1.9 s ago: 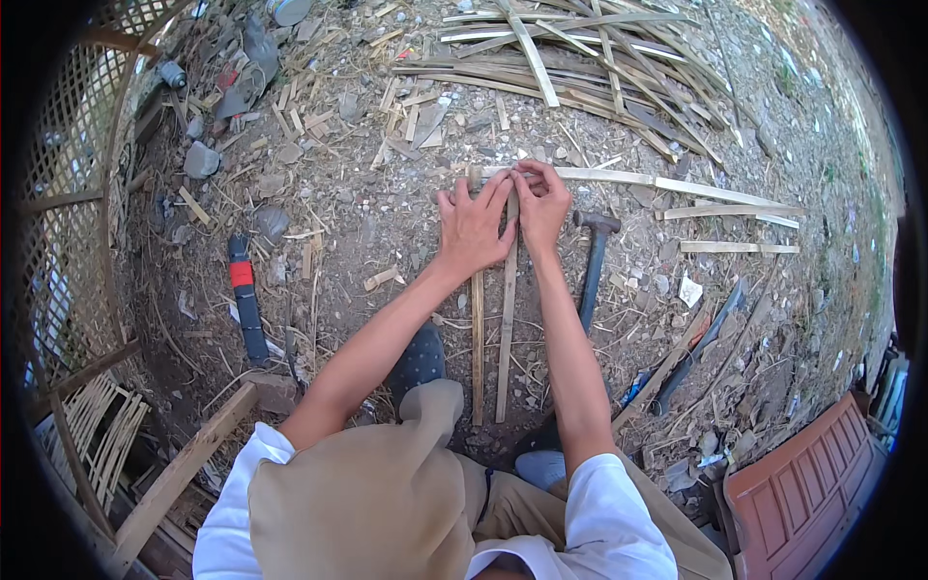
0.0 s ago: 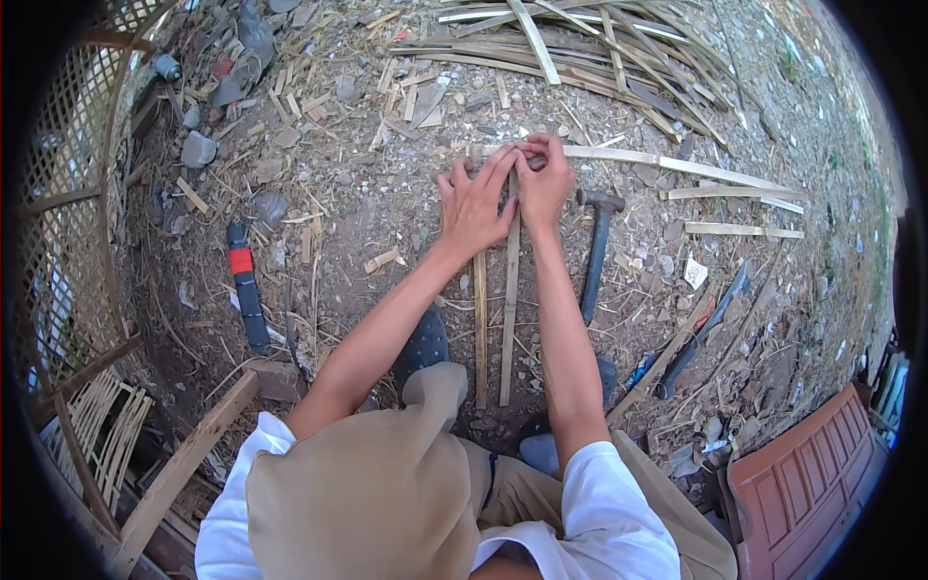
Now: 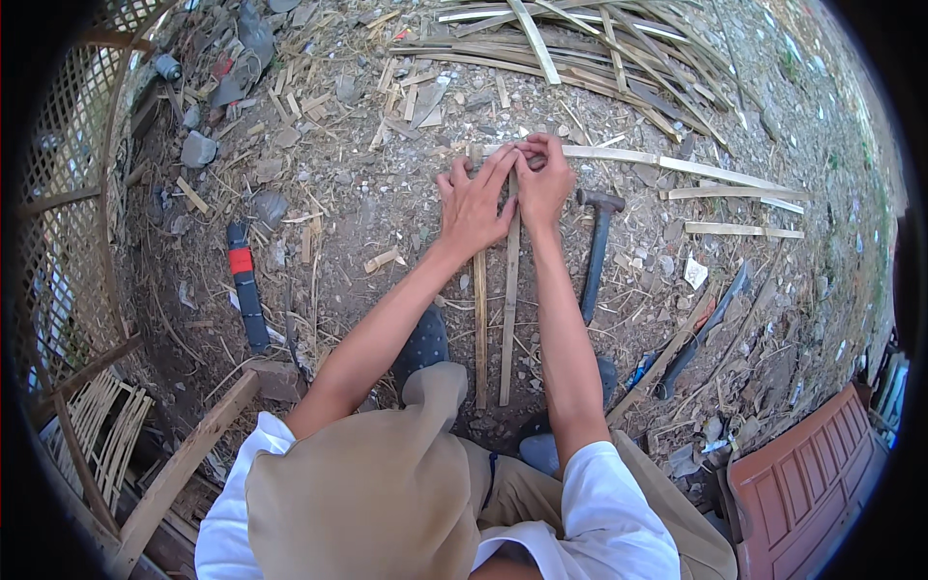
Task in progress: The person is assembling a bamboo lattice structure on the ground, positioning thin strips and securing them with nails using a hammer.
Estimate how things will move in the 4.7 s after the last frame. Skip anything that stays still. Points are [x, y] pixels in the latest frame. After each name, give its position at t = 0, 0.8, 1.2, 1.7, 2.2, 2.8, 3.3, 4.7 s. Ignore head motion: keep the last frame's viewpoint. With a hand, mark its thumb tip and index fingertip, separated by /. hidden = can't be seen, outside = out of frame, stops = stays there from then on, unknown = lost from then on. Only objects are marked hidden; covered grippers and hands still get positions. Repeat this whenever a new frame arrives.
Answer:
left hand: [510, 201]/[516, 152] [509, 201]/[513, 153] [509, 167]/[507, 145] [511, 148]/[510, 142] [511, 146]/[511, 144] [514, 149]/[513, 145] stops
right hand: [520, 152]/[530, 141] [517, 151]/[527, 140] [517, 152]/[527, 141] [516, 152]/[529, 140] [518, 163]/[537, 151] [519, 160]/[535, 157] [521, 161]/[534, 156] [509, 182]/[520, 160]

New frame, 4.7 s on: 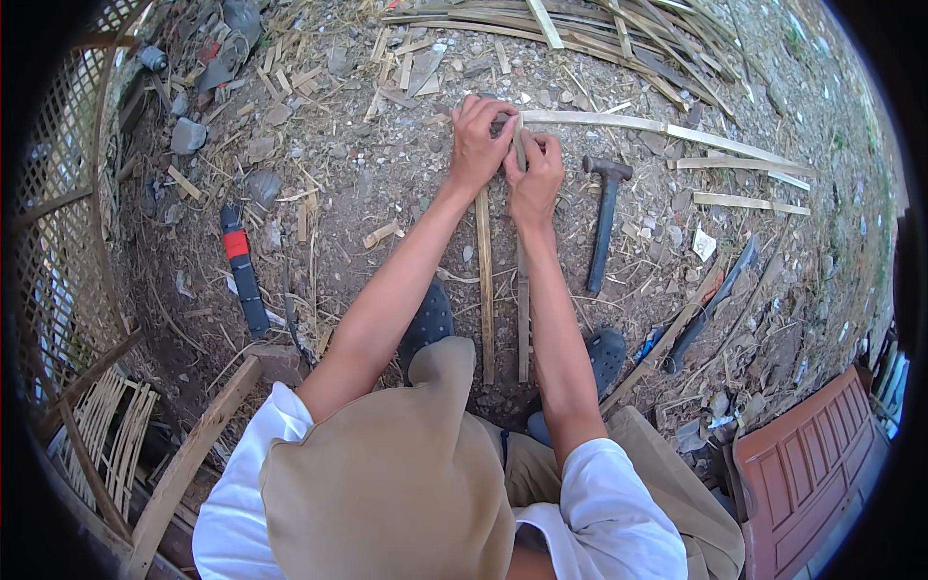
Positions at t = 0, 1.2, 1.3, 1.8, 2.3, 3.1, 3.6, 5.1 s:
hammer with dark handle: [603, 216] [603, 216] [603, 216] [603, 216] [603, 216] [602, 178] [574, 152] [553, 156]
right hand: [511, 149]/[522, 127] [510, 149]/[522, 129] [511, 150]/[522, 129] [511, 149]/[523, 129] [556, 178]/[577, 166] [591, 191]/[606, 179] [568, 180]/[580, 147] [553, 182]/[564, 145]

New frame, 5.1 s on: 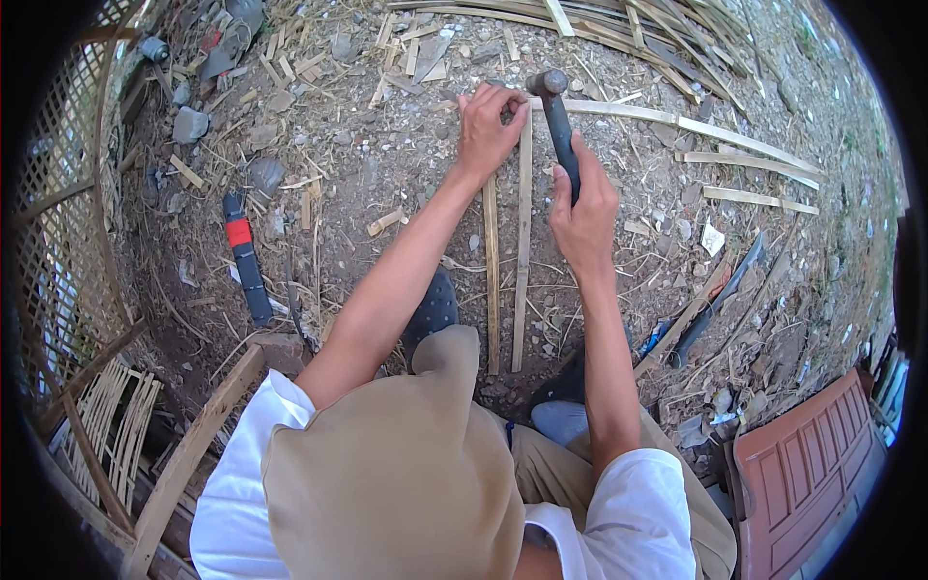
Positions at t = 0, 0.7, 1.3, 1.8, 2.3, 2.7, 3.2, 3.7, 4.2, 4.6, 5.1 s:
left hand: [526, 110]/[520, 106] [526, 110]/[519, 106] [523, 110]/[519, 105] [525, 111]/[518, 107] [527, 114]/[520, 105] [529, 113]/[523, 107] [526, 113]/[522, 105] [534, 140]/[517, 131] [527, 138]/[513, 128] stops
right hand: [560, 172]/[572, 135] [562, 170]/[570, 136] [558, 171]/[566, 135] [555, 174]/[564, 139] [557, 175]/[570, 139] [556, 175]/[566, 136] [565, 177]/[580, 148] [558, 180]/[571, 158] [549, 179]/[562, 154] [553, 169]/[559, 136] [555, 169]/[559, 138]

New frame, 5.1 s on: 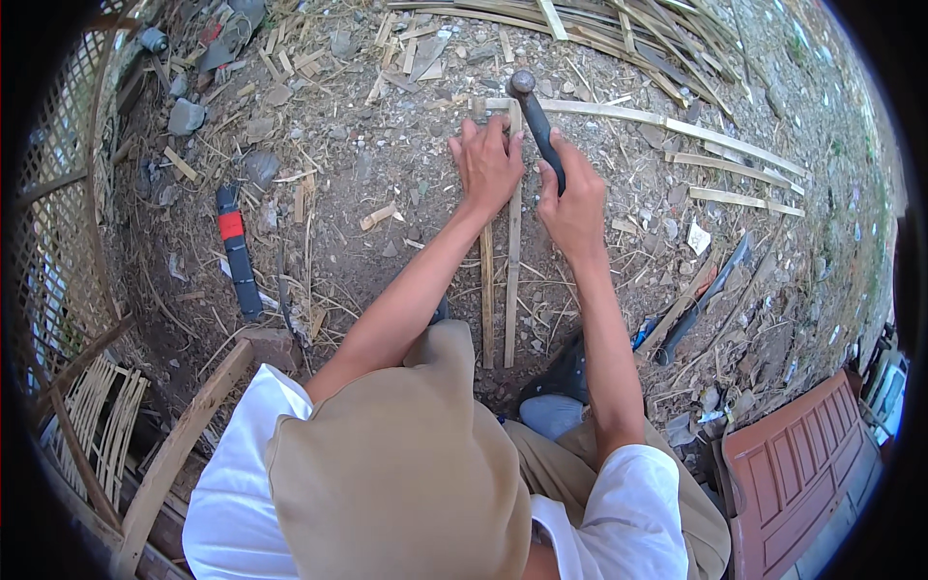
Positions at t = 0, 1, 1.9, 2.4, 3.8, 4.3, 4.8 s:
left hand: [519, 137]/[509, 129] [520, 137]/[511, 130] [520, 137]/[518, 107] stops

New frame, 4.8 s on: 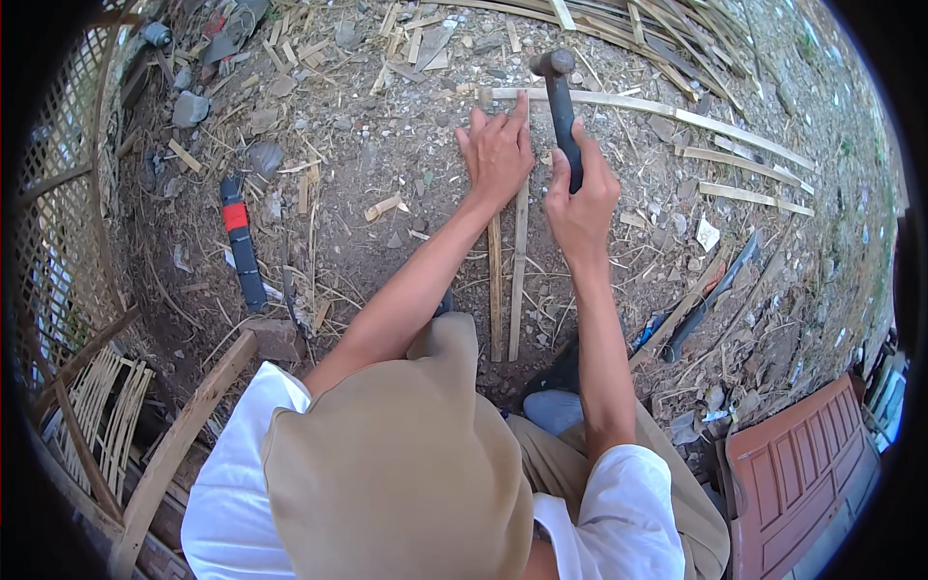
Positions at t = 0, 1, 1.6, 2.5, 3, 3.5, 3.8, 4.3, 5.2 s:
hammer with dark handle: [564, 125] [566, 123] [569, 127] [557, 126] [557, 129] [563, 128] [561, 128] [560, 144] [574, 136]
left hand: [523, 131]/[524, 99] [524, 128]/[526, 96] [522, 128]/[518, 101] [527, 128]/[513, 127] stops
right hand: [561, 154]/[574, 122] [565, 154]/[578, 120] [568, 155]/[578, 129] [550, 147]/[570, 153] [552, 149]/[572, 155] [551, 154]/[571, 159] stops

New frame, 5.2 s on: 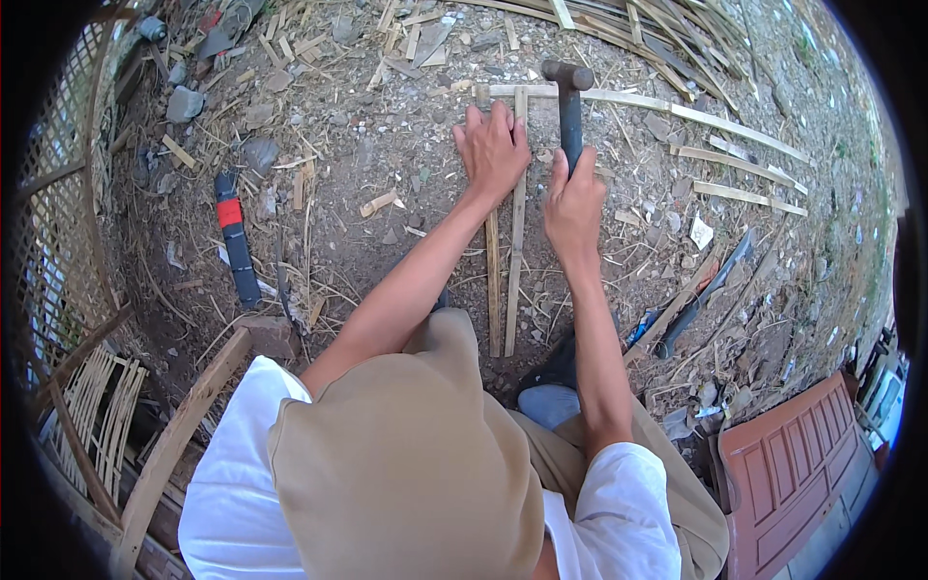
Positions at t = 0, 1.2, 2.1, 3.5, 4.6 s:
hammer with dark handle: [571, 135] [595, 175] [598, 184] stops
long pale bamboo strip: [668, 107] [666, 106] [657, 99] [652, 104] [649, 106]
yellow-brown bamboo strip: [492, 228] [489, 223] [479, 226] [470, 229] [472, 229]
left hand: [522, 124]/[509, 126] [494, 100]/[494, 81] [510, 92]/[497, 99] [437, 90]/[435, 79] [406, 266]/[405, 258]
right hand: [555, 154]/[568, 162] [574, 186]/[586, 174] [504, 163]/[509, 162] [491, 181]/[496, 176] [498, 154]/[511, 147]

